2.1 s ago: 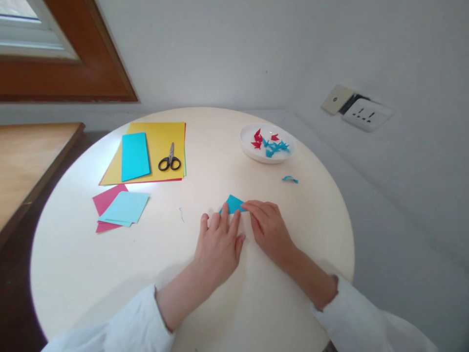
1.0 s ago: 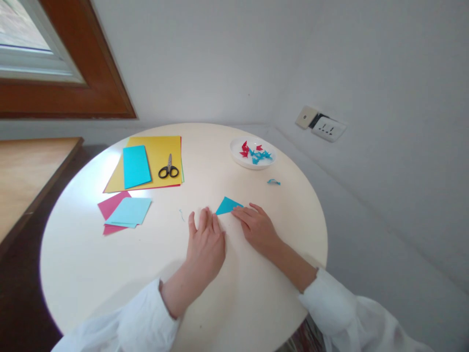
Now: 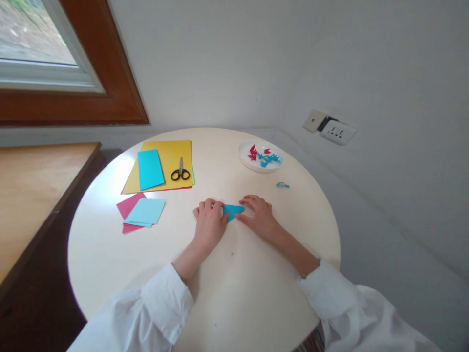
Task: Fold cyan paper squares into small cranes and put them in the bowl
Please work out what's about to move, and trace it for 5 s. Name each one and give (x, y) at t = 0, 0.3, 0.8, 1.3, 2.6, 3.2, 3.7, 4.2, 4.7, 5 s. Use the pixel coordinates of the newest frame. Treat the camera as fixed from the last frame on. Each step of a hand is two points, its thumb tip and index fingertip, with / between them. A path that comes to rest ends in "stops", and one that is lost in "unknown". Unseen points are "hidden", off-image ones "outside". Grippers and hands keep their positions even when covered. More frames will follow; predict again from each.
cyan folded paper: (232, 211) (232, 211) (232, 211) (228, 204) (218, 196) (223, 199) (230, 213) stops
left hand: (225, 213)/(223, 206) (225, 214)/(222, 202) (225, 214)/(226, 207) (224, 200)/(224, 208) (225, 198)/(224, 209) (222, 200)/(220, 199) (221, 216)/(227, 218) (222, 222)/(226, 224) (227, 223)/(229, 227) (226, 223)/(228, 228)
right hand: (237, 214)/(239, 204) (236, 216)/(238, 209) (238, 216)/(238, 213) (233, 205)/(235, 208) (231, 204)/(234, 210) (231, 206)/(232, 206) (245, 211)/(238, 214) (245, 228)/(238, 223) (238, 228)/(238, 224) (239, 221)/(238, 224)

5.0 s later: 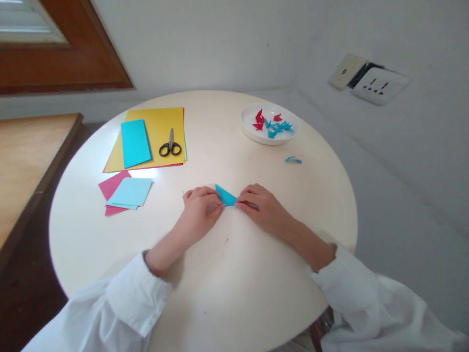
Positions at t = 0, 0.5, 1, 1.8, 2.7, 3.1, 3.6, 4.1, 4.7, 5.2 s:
cyan folded paper: (226, 197) (225, 198) (225, 197) (227, 200) (230, 198) (229, 197) (229, 198) (229, 198) (229, 195) (219, 190)
left hand: (221, 205)/(223, 211) (220, 203)/(220, 208) (221, 202)/(219, 209) (218, 204)/(226, 197) (219, 205)/(231, 207) (213, 207)/(231, 208) (223, 208)/(232, 202) (227, 206)/(232, 201) (225, 200)/(227, 199) (211, 187)/(217, 186)
right hand: (237, 203)/(236, 207) (235, 200)/(240, 205) (237, 201)/(241, 205) (235, 200)/(243, 203) (247, 196)/(246, 194) (248, 200)/(242, 195) (242, 203)/(236, 203) (238, 203)/(235, 203) (237, 199)/(238, 201) (225, 182)/(226, 184)

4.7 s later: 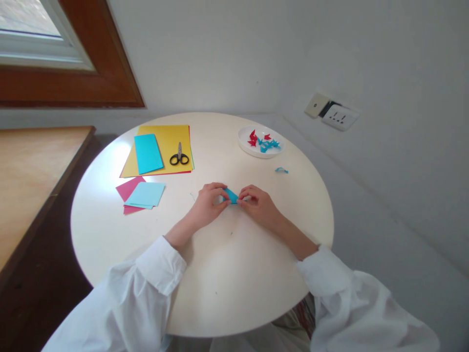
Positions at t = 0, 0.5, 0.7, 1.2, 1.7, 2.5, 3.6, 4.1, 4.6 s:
cyan folded paper: (232, 197) (225, 191) (219, 185) (217, 193) (218, 199) (216, 196) (224, 191) (222, 193) (222, 200)
left hand: (228, 201)/(230, 200) (218, 189)/(223, 188) (214, 182)/(217, 184) (212, 179)/(212, 182) (219, 188)/(218, 191) (213, 186)/(214, 190) (207, 187)/(209, 189) (215, 185)/(217, 188) (217, 189)/(218, 193)
right hand: (239, 200)/(239, 202) (230, 184)/(230, 187) (222, 179)/(224, 175) (222, 182)/(219, 183) (224, 187)/(222, 190) (227, 182)/(225, 178) (236, 180)/(232, 183) (230, 184)/(229, 187) (227, 189)/(226, 193)

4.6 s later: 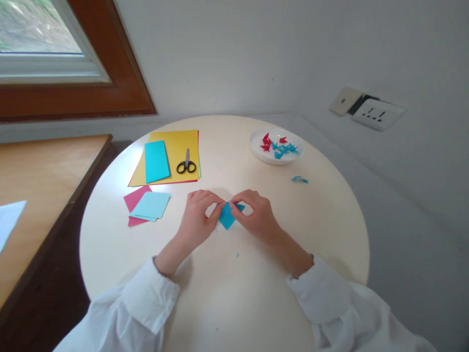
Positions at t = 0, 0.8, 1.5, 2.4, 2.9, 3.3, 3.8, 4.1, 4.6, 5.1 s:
cyan folded paper: (228, 216) (228, 213) (230, 210) (230, 216) (223, 204) (226, 211) (232, 200) (228, 202) (229, 210) (232, 215)
left hand: (222, 203)/(224, 208) (220, 202)/(223, 204) (215, 203)/(217, 208) (222, 202)/(225, 207) (211, 196)/(214, 201) (218, 200)/(221, 203) (206, 196)/(209, 200) (217, 195)/(216, 194) (223, 201)/(225, 198) (224, 206)/(227, 190)
right hand: (234, 203)/(232, 208) (231, 201)/(229, 206) (237, 199)/(235, 205) (231, 203)/(230, 208) (254, 189)/(252, 192) (232, 201)/(231, 205) (244, 194)/(241, 197) (240, 195)/(238, 198) (236, 193)/(233, 209) (232, 203)/(236, 214)

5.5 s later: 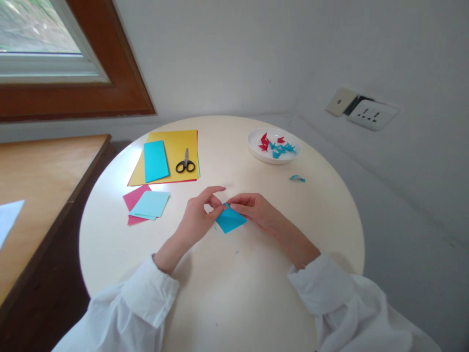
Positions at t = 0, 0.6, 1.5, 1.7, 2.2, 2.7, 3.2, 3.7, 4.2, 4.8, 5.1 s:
left hand: (223, 206)/(225, 191) (228, 207)/(228, 200) (232, 207)/(229, 217) (231, 205)/(229, 214) (233, 205)/(229, 214) (235, 208)/(231, 214) (234, 207)/(229, 213) (234, 210)/(229, 219) stops

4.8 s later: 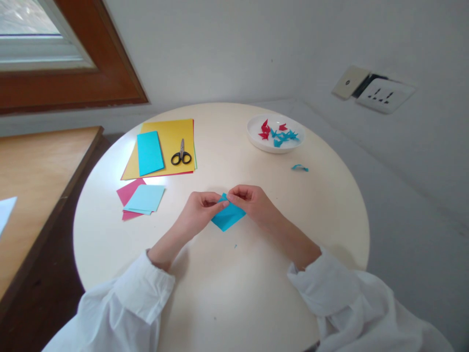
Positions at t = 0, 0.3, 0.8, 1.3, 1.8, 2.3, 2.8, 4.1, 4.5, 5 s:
cyan folded paper: (227, 215) (227, 215) (226, 214) (226, 210) (222, 212) (221, 211) (219, 209) (218, 210) (218, 213) (218, 214)
narrow cyan paper strip: hidden hidden hidden (225, 191) (222, 195) (221, 192) (222, 192) (220, 190) (217, 196) (218, 196)

